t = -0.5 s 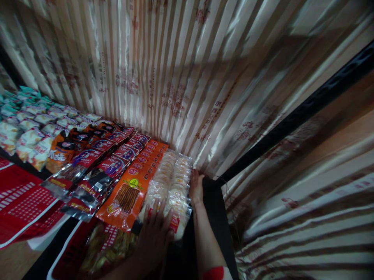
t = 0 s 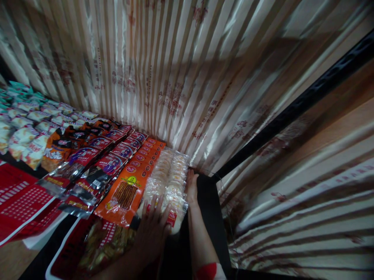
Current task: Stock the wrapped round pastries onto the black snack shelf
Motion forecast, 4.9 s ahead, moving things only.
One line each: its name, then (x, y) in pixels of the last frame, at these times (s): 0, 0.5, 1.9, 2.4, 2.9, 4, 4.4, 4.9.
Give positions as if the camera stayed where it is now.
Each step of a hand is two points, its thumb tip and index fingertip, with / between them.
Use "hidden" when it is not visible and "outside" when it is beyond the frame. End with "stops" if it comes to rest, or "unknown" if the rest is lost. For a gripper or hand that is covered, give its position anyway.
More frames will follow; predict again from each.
left hand: (170, 224)/(171, 206) (170, 225)/(171, 206) (165, 220)/(166, 202) (159, 206)/(159, 190) (163, 233)/(165, 211) (161, 228)/(163, 207) (162, 226)/(164, 205) (162, 222)/(165, 204)

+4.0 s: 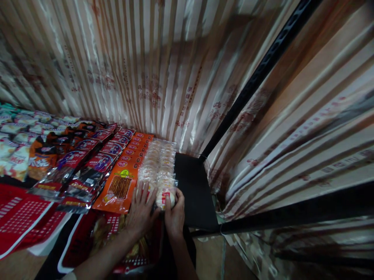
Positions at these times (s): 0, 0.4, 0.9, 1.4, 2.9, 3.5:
right hand: (170, 197)/(176, 190) (172, 190)/(179, 184) (181, 182)/(183, 176) (183, 170)/(178, 164) (181, 149)/(174, 147) (187, 179)/(183, 172)

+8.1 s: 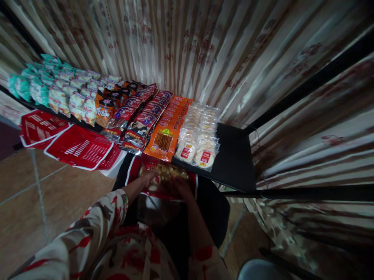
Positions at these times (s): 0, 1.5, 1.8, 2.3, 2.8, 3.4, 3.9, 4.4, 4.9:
wrapped round white pastry with red label: hidden (167, 182) (171, 180) (179, 176) (184, 161) (187, 157) (188, 154) (188, 150) (187, 150)
left hand: (162, 173)/(161, 174) (168, 178)/(168, 178) (170, 182)/(170, 177) (172, 176)/(172, 169) (181, 165)/(178, 151) (187, 163)/(182, 146) (186, 161)/(184, 145) (186, 155)/(185, 140) (186, 160)/(188, 146)

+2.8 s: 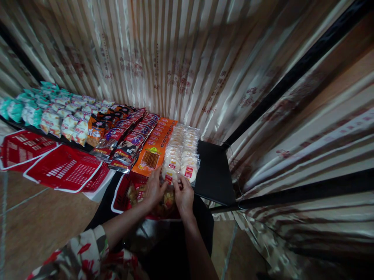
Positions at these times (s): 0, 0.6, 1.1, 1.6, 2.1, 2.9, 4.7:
wrapped round white pastry with red label: (169, 177) (172, 173) (173, 170) (173, 166) stops
left hand: (166, 181)/(162, 167) (172, 178)/(167, 162) (170, 177)/(169, 161) (171, 171)/(169, 157) (171, 176)/(172, 162) (143, 198)/(144, 201) (145, 199)/(144, 196)
right hand: (176, 179)/(176, 176) (180, 175)/(181, 170) (185, 171)/(190, 162) (184, 172)/(190, 161) (184, 172)/(189, 162) (159, 196)/(154, 189) (146, 201)/(142, 198)

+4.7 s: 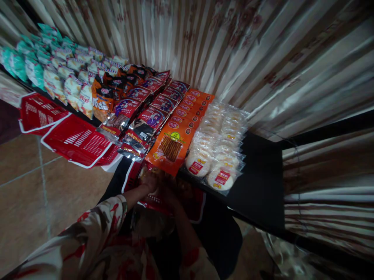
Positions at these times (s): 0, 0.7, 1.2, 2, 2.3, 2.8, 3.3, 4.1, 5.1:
wrapped round white pastry with red label: hidden hidden (161, 192) (162, 195) (158, 209) (163, 208) (184, 206) (229, 197) (225, 188)
left hand: (158, 186)/(157, 182) (154, 194)/(160, 192) (155, 193)/(159, 190) (149, 200)/(158, 197) (152, 202)/(160, 193) unknown
right hand: (159, 188)/(155, 184) (168, 189)/(165, 184) unknown

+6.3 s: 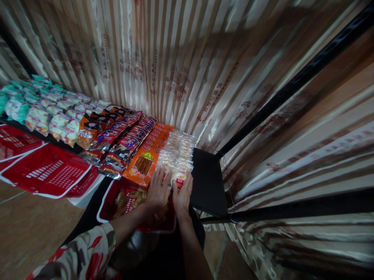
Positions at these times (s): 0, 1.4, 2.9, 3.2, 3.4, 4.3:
left hand: (168, 187)/(171, 173) (181, 186)/(179, 171) (124, 195)/(123, 193) (131, 215)/(133, 218) (134, 204)/(133, 211) (178, 140)/(177, 135)
right hand: (176, 181)/(189, 174) (198, 158)/(193, 153) (138, 204)/(135, 203) (137, 211)/(133, 216) (145, 207)/(140, 210) (181, 141)/(183, 138)

